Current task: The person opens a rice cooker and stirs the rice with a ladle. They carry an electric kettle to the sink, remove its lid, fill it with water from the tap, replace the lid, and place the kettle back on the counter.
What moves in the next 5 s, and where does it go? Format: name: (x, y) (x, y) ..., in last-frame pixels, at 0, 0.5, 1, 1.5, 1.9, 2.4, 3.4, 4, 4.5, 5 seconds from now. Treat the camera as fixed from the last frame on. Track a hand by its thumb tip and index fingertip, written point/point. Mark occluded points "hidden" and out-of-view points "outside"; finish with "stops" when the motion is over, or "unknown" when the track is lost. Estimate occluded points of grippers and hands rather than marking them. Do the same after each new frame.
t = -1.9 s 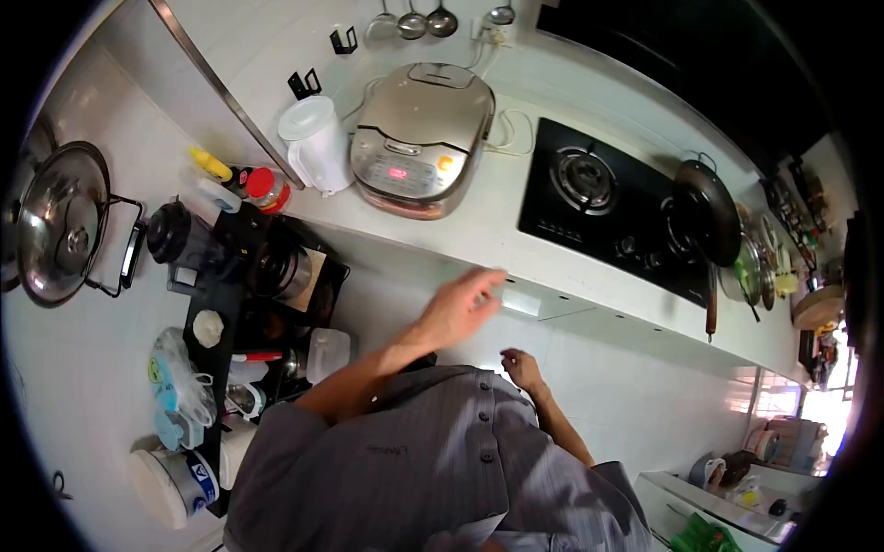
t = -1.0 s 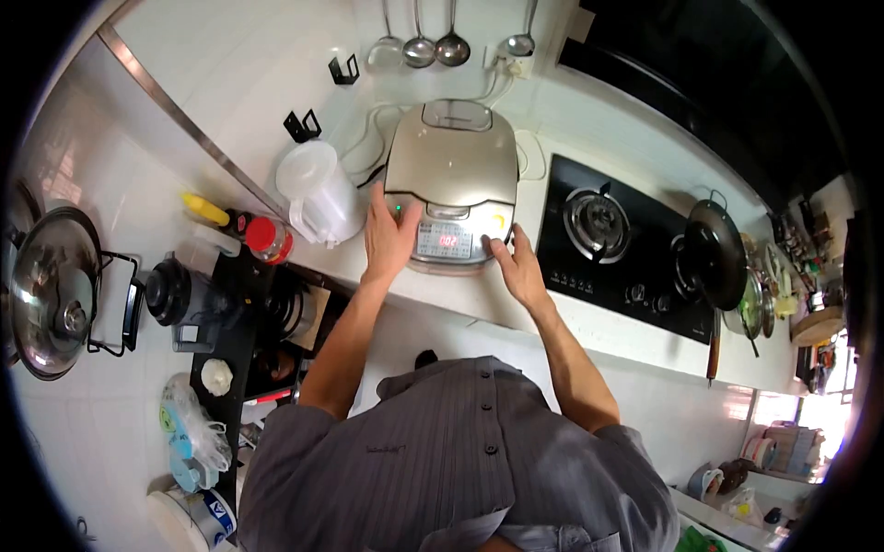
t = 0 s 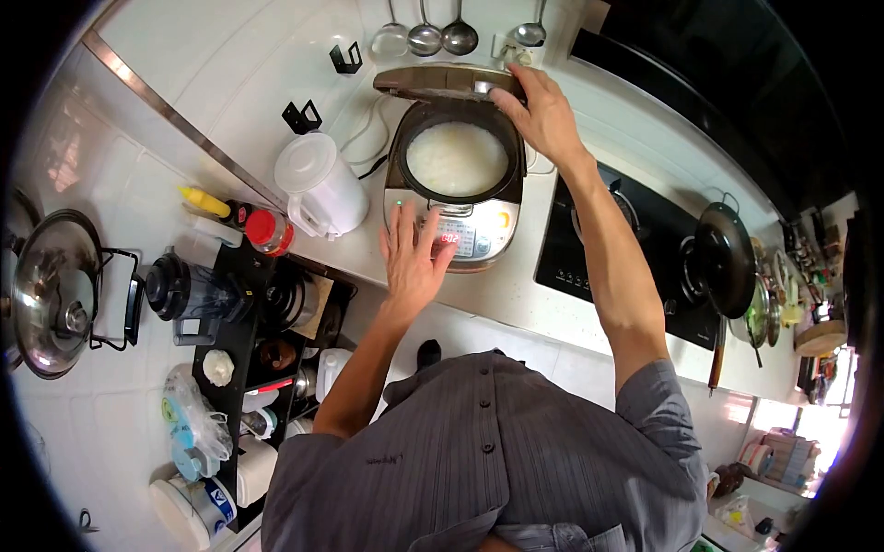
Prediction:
champagne rice cooker: (454, 177) (485, 170) (438, 128) (439, 96) (423, 96) (443, 140) (443, 140) (411, 127) (424, 122) (443, 124)
steel ladle: (460, 28) (460, 28) (460, 28) (466, 11) (492, 0) (645, 105) (503, 151) (504, 187) (503, 202) (506, 201)
left hand: (453, 247)/(434, 212) (411, 214)/(381, 181) (416, 11)/outside outside outside (588, 59)/(592, 57) (391, 198)/(379, 184) (390, 185)/(376, 185) stops
right hand: (498, 92)/(513, 66) (495, 170)/(506, 136) (487, 172)/(504, 136) (484, 169)/(502, 135) (492, 141)/(506, 110) (604, 73)/(590, 58) (564, 200)/(555, 177) (524, 190)/(520, 185) (522, 203)/(513, 202) (532, 222)/(522, 214)

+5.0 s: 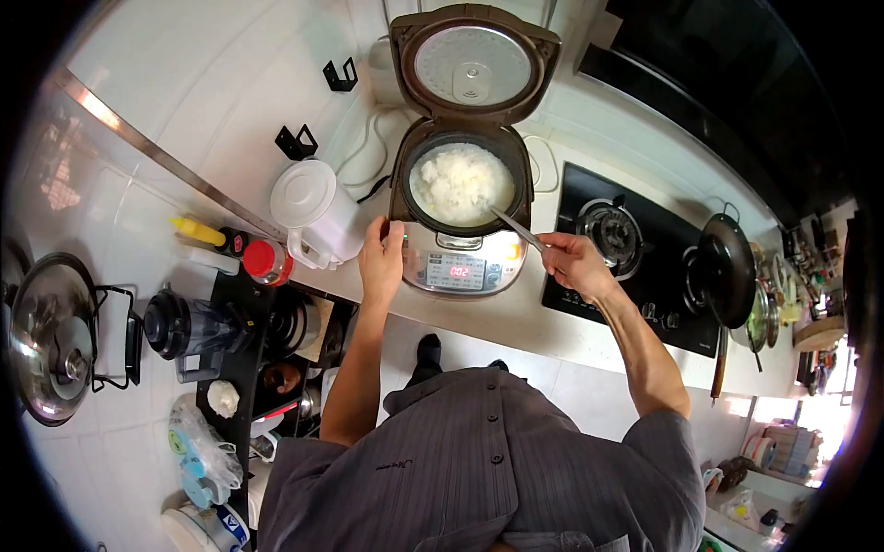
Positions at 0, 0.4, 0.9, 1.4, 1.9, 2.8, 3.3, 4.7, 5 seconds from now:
champagne rice cooker: (463, 172) (456, 177) (435, 180) (441, 172) (435, 173) (435, 202) (451, 190) (450, 175) (448, 171)
steel ladle: (511, 224) (513, 225) (492, 198) (487, 169) (512, 186) (491, 219) (497, 222) (494, 170) (510, 178)
left hand: (398, 223)/(382, 218) (395, 224)/(382, 219) (382, 210)/(375, 203) (394, 188)/(390, 183) (390, 188)/(389, 185) (378, 179)/(389, 184) (378, 181)/(386, 185) (402, 181)/(388, 175) (404, 179)/(386, 170)
right hand: (544, 255)/(533, 246) (549, 268)/(540, 245) (563, 259)/(545, 226) (546, 204)/(527, 175) (553, 199)/(553, 198) (516, 226)/(520, 236) (526, 241)/(527, 252) (551, 207)/(536, 180) (553, 201)/(549, 199)

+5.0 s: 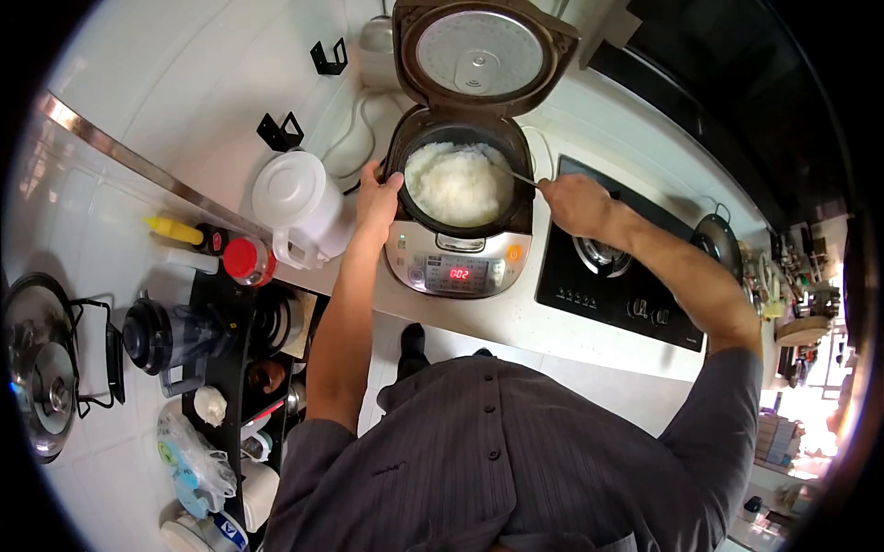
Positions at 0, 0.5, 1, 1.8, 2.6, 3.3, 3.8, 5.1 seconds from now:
steel ladle: (515, 175) (518, 205) (495, 214) (514, 207) (515, 187) (501, 211) (499, 216) (505, 182)
left hand: (399, 172)/(378, 162) (398, 175)/(375, 159) (391, 174)/(371, 163) (369, 170)/(370, 171) (391, 174)/(383, 175) (379, 170)/(380, 178) stops
right hand: (559, 202)/(555, 200) (549, 214)/(567, 221) (518, 223)/(518, 236) (560, 253)/(558, 247) (553, 211)/(541, 201) (521, 224)/(522, 237) (532, 230)/(520, 239) (560, 239)/(546, 210)

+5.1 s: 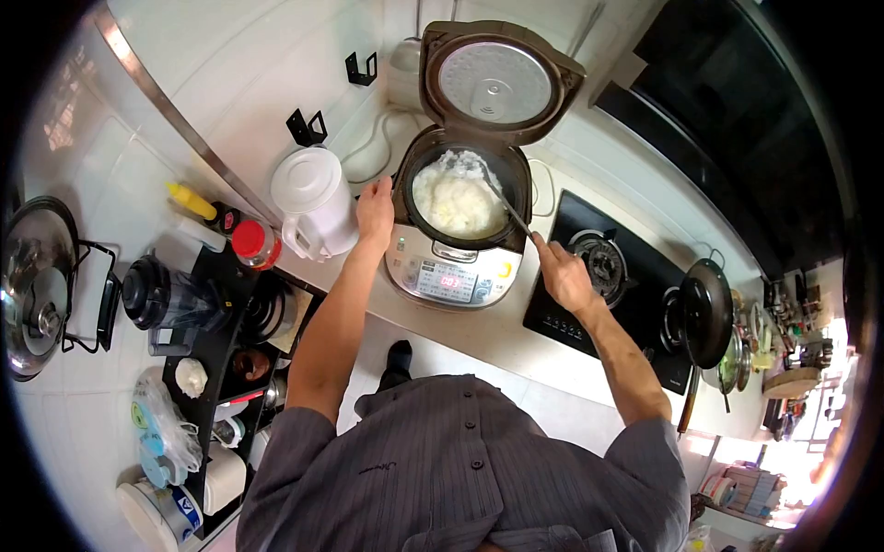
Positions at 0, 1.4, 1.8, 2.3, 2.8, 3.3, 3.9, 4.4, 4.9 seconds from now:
steel ladle: (504, 203) (507, 237) (505, 239) (521, 223) (508, 196) (514, 203) (507, 228) (506, 236) (526, 224)
left hand: (385, 176)/(387, 186) (403, 185)/(390, 186) (399, 181)/(390, 188) (380, 180)/(382, 185) (387, 192)/(384, 195) (408, 183)/(394, 178) (407, 181)/(390, 172) (379, 172)/(383, 182) (292, 224)/(291, 234)
right hand: (549, 262)/(539, 233) (529, 241)/(516, 248) (538, 253)/(522, 258) (549, 261)/(539, 259) (559, 251)/(549, 225) (555, 229)/(547, 216) (533, 241)/(538, 250) (530, 244)/(513, 248) (558, 246)/(557, 246)

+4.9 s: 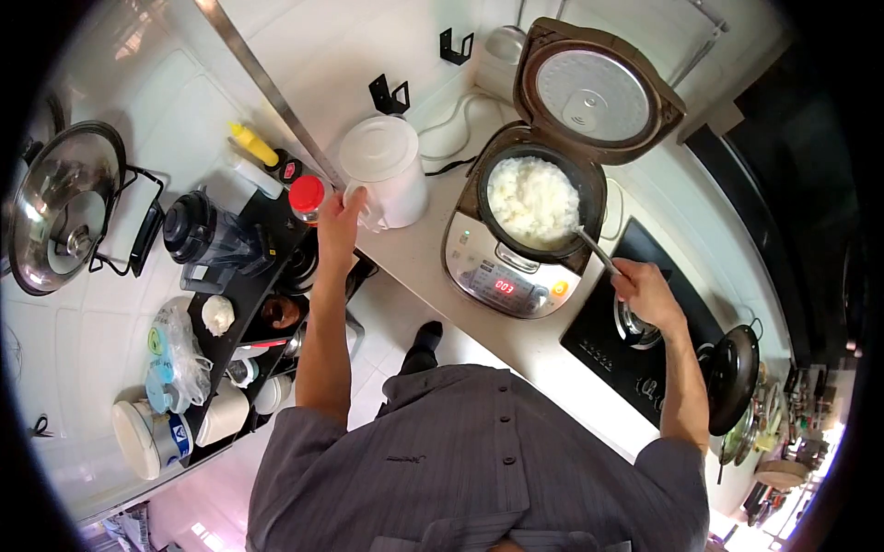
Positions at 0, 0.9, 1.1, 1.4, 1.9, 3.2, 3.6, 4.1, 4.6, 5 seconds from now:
steel ladle: (594, 248) (574, 237) (595, 251) (644, 300) hidden hidden hidden hidden hidden hidden
white electric kettle: (385, 175) (389, 139) (434, 124) (610, 205) (637, 546) outside outside (725, 551) (751, 526) (761, 507)
round white kettle lid: (378, 148) (369, 110) (410, 93) (592, 122) outside outside outside outside outside (748, 534)
left hand: (357, 191)/(353, 200) (334, 172)/(324, 205) (354, 160)/(334, 193) (522, 218)/(521, 237) outside outside outside outside (746, 538)/(744, 538) (756, 519)/(755, 519)
right hand: (619, 279)/(617, 279) (599, 265)/(598, 250) (620, 290)/(626, 270) (625, 432)/(634, 414) outside/(618, 532) outside outside outside outside (749, 535)/(750, 531)

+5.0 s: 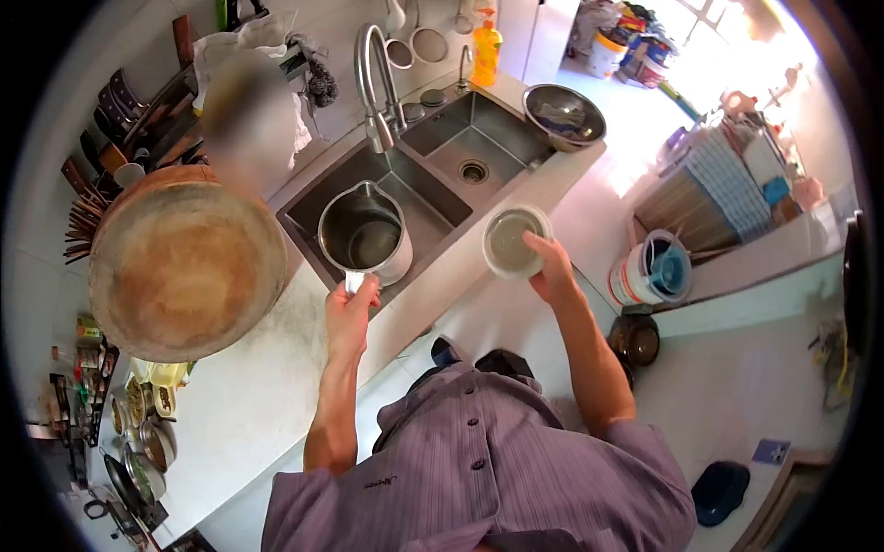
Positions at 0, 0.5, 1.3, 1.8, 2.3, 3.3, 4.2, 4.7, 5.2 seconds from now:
white electric kettle: (366, 236) (375, 197) (393, 182) (399, 193) (396, 183) stops
round white kettle lid: (517, 241) (420, 134) (402, 130) (482, 182) (483, 199) (490, 216) (490, 216) hidden hidden
left hand: (373, 280)/(374, 287) (386, 219)/(388, 230) (406, 201)/(405, 207) (407, 216)/(407, 222) (404, 207)/(402, 210) (404, 215)/(401, 217) stops
right hand: (529, 231)/(517, 222) (411, 134)/(409, 130) (402, 141)/(394, 123) (486, 172)/(477, 173) (491, 183)/(476, 188) (498, 197)/(483, 208) (497, 196)/(482, 210) unknown

